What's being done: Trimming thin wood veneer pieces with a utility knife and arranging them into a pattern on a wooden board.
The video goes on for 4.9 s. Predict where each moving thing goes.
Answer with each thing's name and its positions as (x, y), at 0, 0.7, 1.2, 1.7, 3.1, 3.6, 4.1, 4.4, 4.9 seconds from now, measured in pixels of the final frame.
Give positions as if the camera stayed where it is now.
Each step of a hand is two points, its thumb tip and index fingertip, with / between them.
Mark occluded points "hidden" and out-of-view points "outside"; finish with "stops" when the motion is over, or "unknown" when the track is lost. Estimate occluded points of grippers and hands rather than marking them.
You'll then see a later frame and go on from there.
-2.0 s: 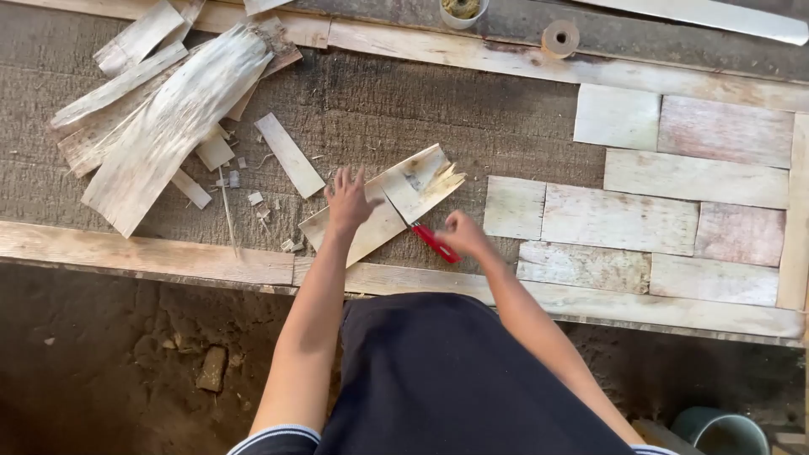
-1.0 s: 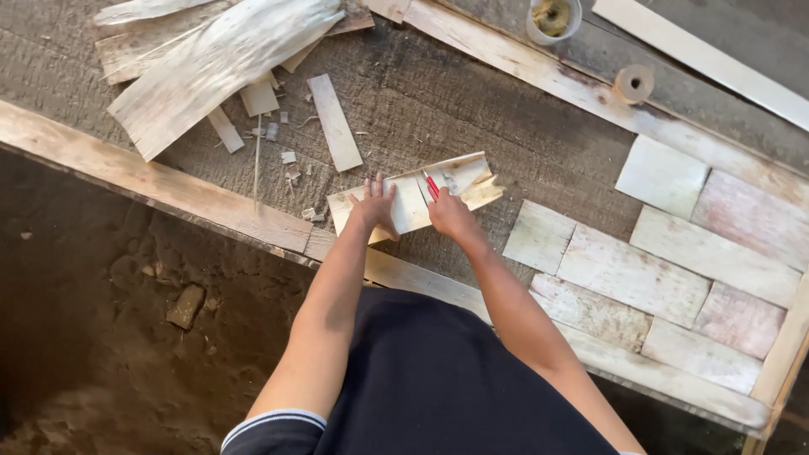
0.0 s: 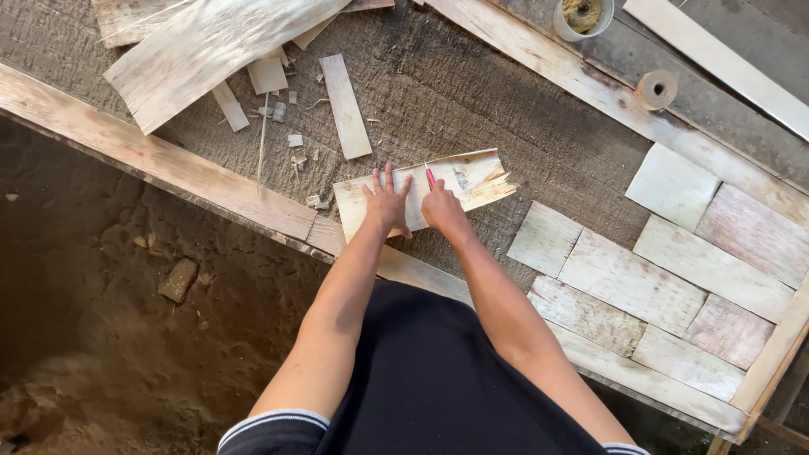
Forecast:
red utility knife: (432, 182) (442, 200) (505, 235) (530, 238) (498, 252) (525, 285) (574, 345) stops
pale rectangular veneer piece: (382, 203) (381, 204) (382, 206) (382, 206) (426, 156) (484, 236) (481, 217) (525, 181) (463, 178)
stained veneer piece with jagged end: (470, 179) (476, 174) (479, 175) (481, 181) (314, 59) stops
left hand: (411, 240)/(410, 177) (408, 237)/(408, 176) (440, 191)/(426, 174) (441, 177)/(442, 175) (395, 166)/(392, 157) (452, 225)/(460, 208) (445, 204)/(452, 196) (443, 179)/(437, 166) (431, 163)/(457, 158)
right hand: (427, 203)/(432, 199) (434, 213)/(445, 203) (475, 241)/(473, 244) (489, 242)/(485, 247) (444, 247)/(456, 229) (514, 209)/(546, 194) (525, 214)/(522, 209) (520, 215)/(513, 231) (471, 231)/(458, 223)

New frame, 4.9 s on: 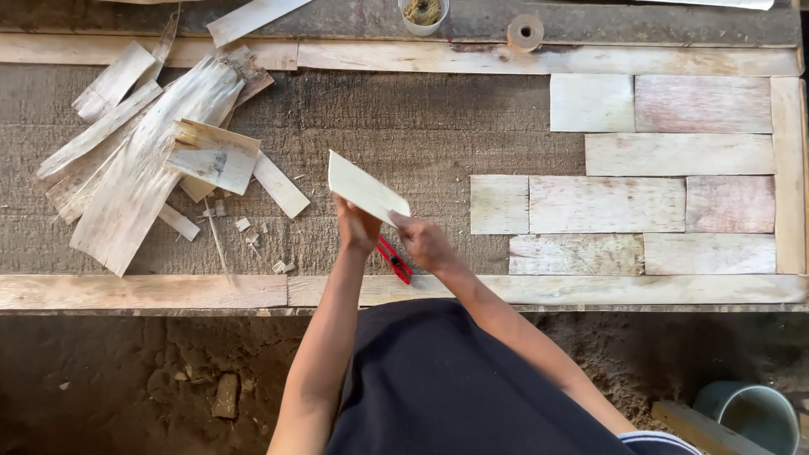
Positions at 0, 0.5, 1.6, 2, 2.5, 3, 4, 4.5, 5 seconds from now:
pale rectangular veneer piece: (368, 190) (387, 215) (403, 248) (404, 249) (415, 264) (403, 269) (396, 257) (408, 258) (471, 220)
left hand: (333, 190)/(362, 176) (352, 223)/(337, 196) (368, 224)/(369, 218) (390, 230)/(396, 222) (396, 233)/(397, 227) (393, 240)/(394, 237) (363, 230)/(368, 222) (377, 228)/(381, 223) (416, 233)/(412, 217)
right hand: (400, 230)/(386, 228) (435, 203)/(451, 186) (433, 214)/(434, 211) (415, 225)/(413, 213) (405, 236)/(401, 237) (394, 245)/(391, 240) (438, 257)/(442, 266) (447, 257)/(450, 263) (512, 232)/(516, 220)

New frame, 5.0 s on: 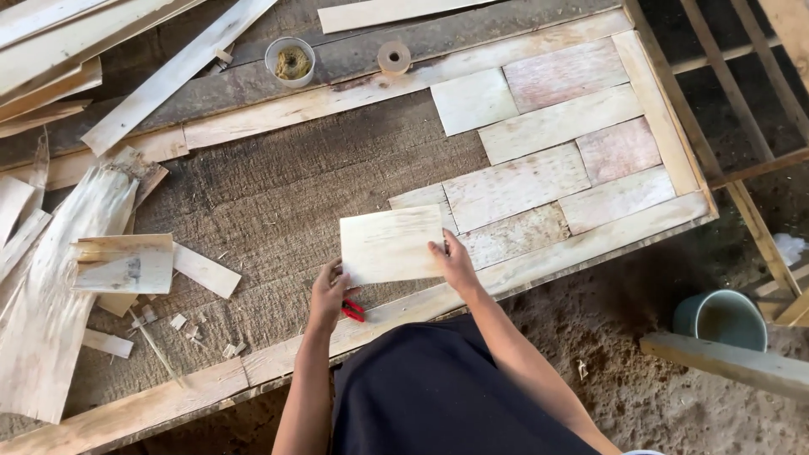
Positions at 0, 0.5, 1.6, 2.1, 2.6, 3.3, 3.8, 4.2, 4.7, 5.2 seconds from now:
pale rectangular veneer piece: (393, 245) (413, 219) (398, 119) (401, 120) (402, 120) (403, 120) (401, 120) (408, 160) (408, 229) (364, 264)
left hand: (346, 274)/(339, 260) (376, 251)/(366, 236) (381, 162)/(361, 147) (381, 163)/(365, 146) (382, 164)/(366, 145) (379, 160)/(367, 148) (377, 149)/(370, 143) (358, 176)/(357, 156) (348, 227)/(346, 208) (325, 282)/(336, 261)
right hand: (433, 243)/(436, 230) (461, 224)/(457, 211) (442, 138)/(444, 129) (446, 142)/(446, 132) (448, 142)/(449, 131) (445, 149)/(446, 130) (443, 129)/(455, 116) (443, 143)/(438, 143) (418, 202)/(413, 196) (375, 232)/(374, 221)

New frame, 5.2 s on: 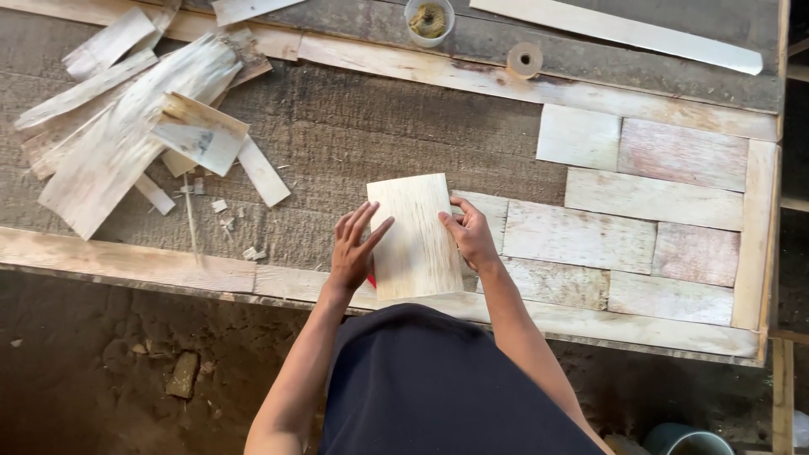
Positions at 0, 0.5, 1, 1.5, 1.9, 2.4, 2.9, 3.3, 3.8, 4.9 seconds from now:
red utility knife: (372, 279) (358, 261) (364, 255) (379, 240) (390, 227) (384, 208) (383, 165) (359, 146) (341, 136) (342, 137)
pale rectangular veneer piece: (415, 236) (316, 192) (323, 190) (340, 195) (333, 180) (328, 177) (330, 177) (330, 177) (336, 184) (340, 187)
left hand: (371, 234)/(394, 221) (303, 194)/(293, 195) (307, 194)/(300, 190) (318, 192)/(310, 190) (322, 185)/(308, 175) (339, 196)/(349, 153) (348, 191)/(344, 144) (346, 187)/(343, 145) (348, 191)/(349, 153) (353, 195)/(352, 155)
right hand: (440, 212)/(442, 201) (358, 264)/(376, 251) (362, 259)/(373, 253) (382, 238)/(387, 239) (393, 219)/(394, 226) (388, 202)/(384, 206) (380, 183)/(395, 180) (365, 162)/(371, 172) (347, 158)/(357, 161) (347, 161)/(356, 162)

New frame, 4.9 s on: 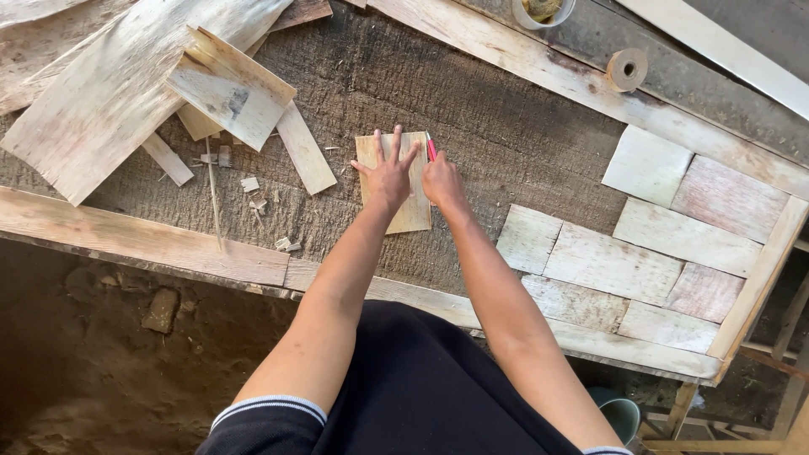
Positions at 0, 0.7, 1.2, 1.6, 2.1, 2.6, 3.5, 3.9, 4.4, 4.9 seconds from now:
red utility knife: (432, 150) (431, 150) (431, 150) (431, 151) (430, 150) (430, 150) (433, 174) (438, 148) (432, 147) (432, 156)
left hand: (407, 194)/(414, 148) (407, 195)/(415, 149) (406, 195)/(415, 150) (405, 195)/(415, 150) (405, 195)/(414, 150) (398, 190)/(415, 147) stops
right hand: (426, 172)/(430, 170) (425, 172)/(429, 166) (424, 173)/(431, 167) (424, 175)/(430, 169) (424, 174)/(429, 168) (424, 173)/(429, 169) (431, 191)/(435, 189) (431, 168)/(436, 159) (425, 167)/(430, 164) (421, 179)/(429, 177)

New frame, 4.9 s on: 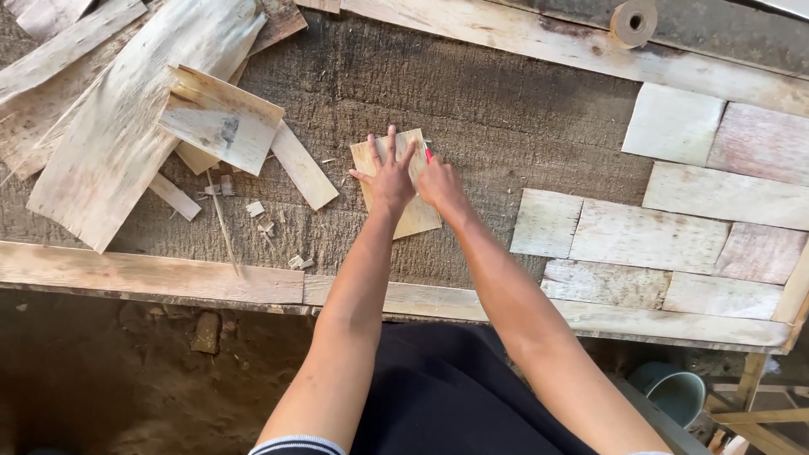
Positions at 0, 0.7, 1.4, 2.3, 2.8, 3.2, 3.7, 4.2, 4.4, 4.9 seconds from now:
red utility knife: (429, 154) (433, 172) (438, 192) (446, 223) (452, 249) (463, 255) (462, 254) (462, 255) (464, 238) (437, 145)
left hand: (399, 192)/(415, 147) (402, 192)/(415, 145) (411, 196)/(415, 146) (405, 188)/(419, 139) (418, 187)/(417, 148) (444, 203)/(413, 153) (444, 205)/(413, 154) (436, 206)/(415, 157) (426, 205)/(415, 155) (425, 206)/(420, 144)
right hand: (421, 180)/(430, 176) (430, 195)/(438, 187) (437, 214)/(444, 202) (451, 251)/(456, 223) (449, 262)/(459, 246) (457, 262)/(458, 265) (452, 256)/(456, 264) (449, 257)/(448, 270) (456, 240)/(450, 251) (435, 162)/(436, 169)

